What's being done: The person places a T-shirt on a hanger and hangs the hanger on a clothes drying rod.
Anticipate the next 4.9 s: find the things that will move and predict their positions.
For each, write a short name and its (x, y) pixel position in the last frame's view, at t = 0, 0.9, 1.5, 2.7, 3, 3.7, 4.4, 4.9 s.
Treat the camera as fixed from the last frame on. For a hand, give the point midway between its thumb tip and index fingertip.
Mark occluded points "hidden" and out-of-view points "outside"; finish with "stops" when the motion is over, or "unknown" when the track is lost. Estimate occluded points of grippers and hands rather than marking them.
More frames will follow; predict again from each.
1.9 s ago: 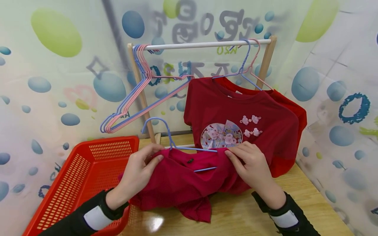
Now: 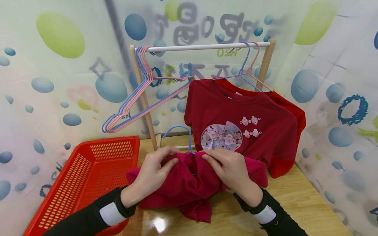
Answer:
magenta T-shirt: (190, 186) (192, 187) (191, 184) (198, 189) (195, 187) (194, 178) (194, 182) (191, 185)
blue plastic hanger: (191, 150) (216, 147) (231, 147) (211, 146) (199, 141) (183, 132) (189, 136) (192, 138)
left hand: (186, 157) (159, 163) (144, 159) (170, 165) (162, 162) (148, 159) (152, 163) (154, 161)
right hand: (208, 156) (228, 154) (242, 152) (229, 152) (238, 153) (260, 156) (257, 149) (236, 153)

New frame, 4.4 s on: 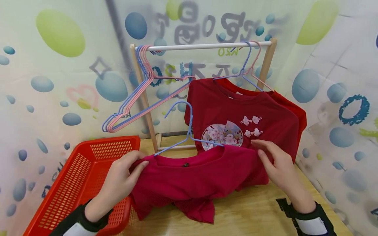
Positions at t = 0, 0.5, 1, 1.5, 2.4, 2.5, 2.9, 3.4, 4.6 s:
magenta T-shirt: (195, 182) (192, 185) (191, 183) (192, 184) (194, 180) (193, 182) (195, 180) (196, 175) (221, 142)
blue plastic hanger: (190, 136) (193, 138) (194, 141) (190, 139) (190, 138) (195, 140) (200, 136) (219, 132) (236, 77)
left hand: (153, 163) (154, 161) (161, 158) (158, 158) (158, 156) (161, 157) (158, 154) (144, 157) (142, 161)
right hand: (258, 149) (237, 153) (238, 155) (245, 152) (256, 148) (248, 151) (243, 153) (258, 150) (271, 111)

